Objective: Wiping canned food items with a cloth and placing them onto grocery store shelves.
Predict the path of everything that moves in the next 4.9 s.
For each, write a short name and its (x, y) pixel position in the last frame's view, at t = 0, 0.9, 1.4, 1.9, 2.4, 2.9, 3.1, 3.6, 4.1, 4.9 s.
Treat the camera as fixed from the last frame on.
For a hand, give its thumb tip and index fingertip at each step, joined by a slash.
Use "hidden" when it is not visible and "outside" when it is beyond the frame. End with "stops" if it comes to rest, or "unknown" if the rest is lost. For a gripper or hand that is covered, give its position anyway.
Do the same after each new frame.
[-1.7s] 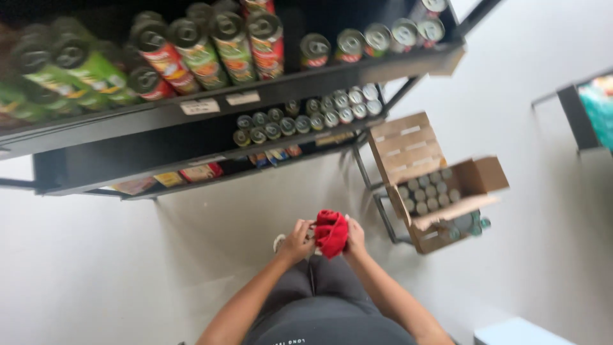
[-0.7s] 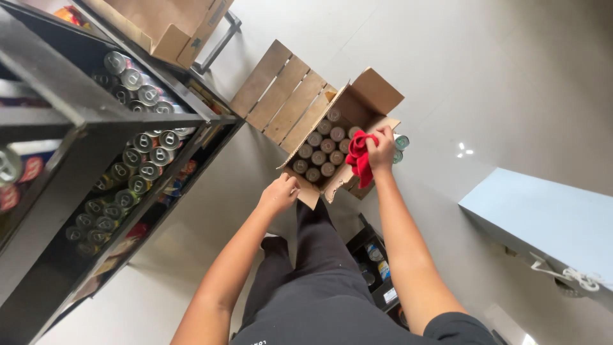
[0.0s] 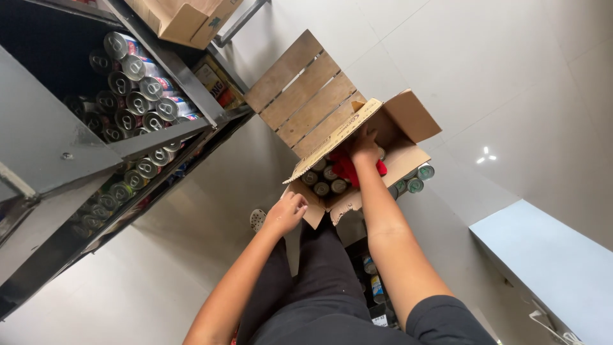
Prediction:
red cloth: (347, 167) (338, 167) (344, 174) (341, 179) (346, 182) (341, 182) (349, 211) (282, 307) outside outside
green and yellow Fresca can: hidden hidden hidden hidden hidden (355, 156) (335, 182) (290, 282) (166, 341) outside
left hand: (306, 209)/(304, 206) (308, 198)/(305, 194) (308, 200)/(305, 197) (308, 204)/(304, 201) (308, 206)/(304, 204) (306, 204)/(304, 194) (312, 201)/(321, 184) (301, 303)/(294, 273) outside/(173, 317) outside
right hand: (358, 146)/(367, 124) (343, 139)/(357, 130) (345, 157)/(361, 130) (346, 148)/(358, 135) (343, 159)/(360, 136) (347, 160)/(360, 152) (345, 189)/(347, 175) (269, 307)/(271, 277) outside outside

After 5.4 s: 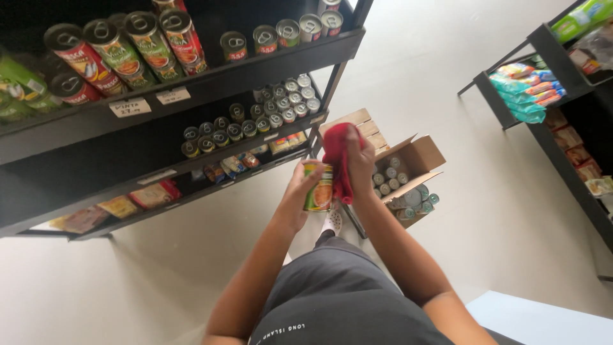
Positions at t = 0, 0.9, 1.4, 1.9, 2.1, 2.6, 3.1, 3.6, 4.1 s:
red cloth: (338, 156) (331, 181) (390, 171) (389, 154) (405, 151) (414, 156) (408, 187) (433, 168) (415, 177)
green and yellow Fresca can: (319, 187) (330, 159) (359, 170) (381, 178) (381, 199) (396, 165) (383, 170) (394, 155) (361, 191)
green and yellow Fresca can: hidden hidden hidden hidden hidden hidden hidden (411, 157) (385, 177)
left hand: (321, 166)/(320, 162) (317, 154)/(332, 165) (374, 164)/(385, 177) (409, 185)/(377, 172) (398, 190)/(381, 181) (403, 152)/(393, 160) (384, 161)/(380, 164) (406, 160)/(400, 152) (356, 178)/(372, 183)
right hand: (350, 129)/(340, 148) (333, 195)/(327, 177) (391, 158)/(385, 163) (392, 145)/(382, 145) (407, 135)/(407, 150) (416, 146)/(424, 141) (393, 175)/(391, 166) (423, 161)/(414, 152) (402, 164)/(396, 157)

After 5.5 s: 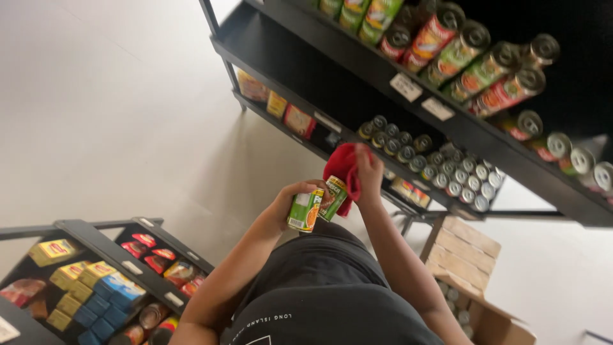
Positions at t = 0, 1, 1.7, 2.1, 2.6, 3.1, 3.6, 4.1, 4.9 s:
red cloth: (343, 172) (258, 94) (227, 105) (283, 133) (337, 164) (333, 199) (358, 149) (356, 155) (349, 144)
green and yellow Fresca can: (305, 210) (231, 113) (197, 119) (204, 134) (255, 181) (295, 170) (344, 112) (359, 120) (358, 97)
green and yellow Fresca can: (331, 197) hidden hidden (263, 147) (303, 177) (316, 176) (359, 142) (360, 146) (356, 117)
left hand: (313, 186)/(328, 191) (236, 93)/(256, 98) (204, 95)/(225, 104) (214, 115)/(233, 133) (267, 181)/(287, 184) (305, 172)/(312, 174) (352, 126)/(355, 115) (358, 135)/(367, 113) (359, 103)/(358, 86)
right hand: (358, 150)/(355, 167) (237, 122)/(255, 95) (215, 135)/(219, 115) (289, 136)/(295, 128) (357, 168)/(348, 170) (325, 175)/(336, 171) (356, 131)/(367, 130) (357, 136)/(370, 137) (351, 127)/(364, 120)

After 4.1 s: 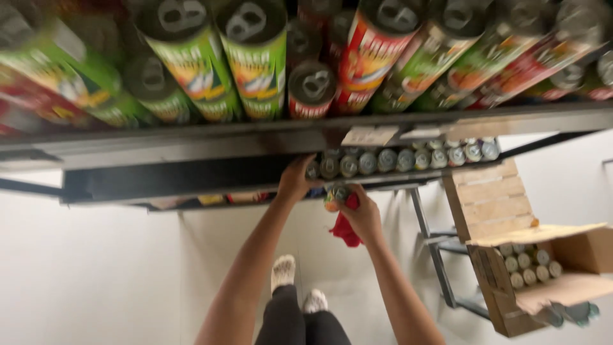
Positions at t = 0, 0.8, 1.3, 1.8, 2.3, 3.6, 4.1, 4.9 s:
red cloth: (347, 226) (327, 215) (320, 211) (330, 227) (456, 323) outside outside outside
green and yellow Fresca can: (312, 170) (291, 147) (315, 150) (315, 149) (315, 149) hidden hidden hidden
green and yellow Fresca can: (336, 197) (306, 168) (306, 168) (306, 168) (306, 168) hidden hidden hidden
left hand: (323, 186)/(314, 155) (298, 152)/(283, 135) (325, 151)/(314, 139) (313, 184)/(300, 171) (390, 294)/(393, 279) (577, 270)/(569, 258) (581, 277)/(554, 265) (603, 261)/(602, 247)
right hand: (331, 204)/(344, 189) (314, 195)/(321, 174) (315, 190)/(328, 166) (332, 220)/(335, 207) (482, 334)/(477, 332) outside outside outside

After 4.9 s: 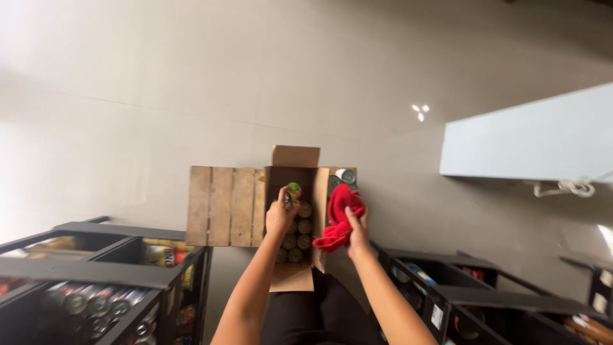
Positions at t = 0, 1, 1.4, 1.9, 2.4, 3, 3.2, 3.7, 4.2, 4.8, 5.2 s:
red cloth: (340, 217) outside outside outside outside outside outside outside outside outside outside
green and yellow Fresca can: (288, 200) outside outside outside outside outside outside outside outside outside outside
green and yellow Fresca can: (294, 191) outside outside outside outside outside outside outside outside hidden hidden
left hand: (297, 206)/(288, 189) outside outside outside outside outside outside outside outside outside outside
right hand: (344, 200)/(361, 194) outside outside outside outside outside outside outside outside outside outside

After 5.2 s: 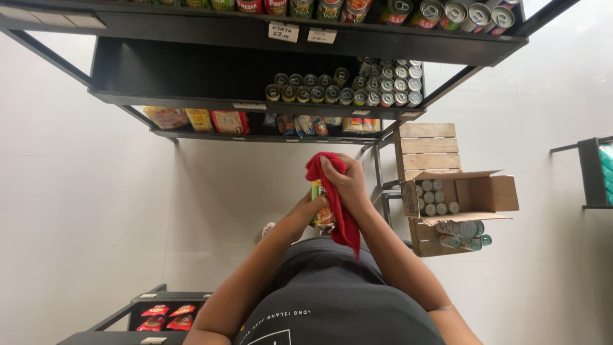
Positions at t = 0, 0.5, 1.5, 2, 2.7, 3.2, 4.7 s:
red cloth: (335, 196) (275, 192) (263, 222) (287, 174) (312, 137) (276, 131) (258, 96)
green and yellow Fresca can: (322, 206) (277, 159) (263, 220) (249, 191) (259, 139) (230, 126) (258, 85)
green and yellow Fresca can: hidden hidden hidden (263, 178) (283, 134) (249, 126) (252, 66)
left hand: (329, 202)/(329, 190) (285, 168)/(303, 177) (274, 222)/(272, 207) (255, 192)/(242, 152) (246, 129)/(276, 123) (230, 117)/(241, 123) (261, 95)/(252, 77)
right hand: (318, 159)/(325, 177) (280, 201)/(262, 186) (240, 200)/(243, 187) (287, 135)/(294, 112) (314, 104)/(312, 102) (253, 108)/(254, 103) (252, 75)/(259, 55)

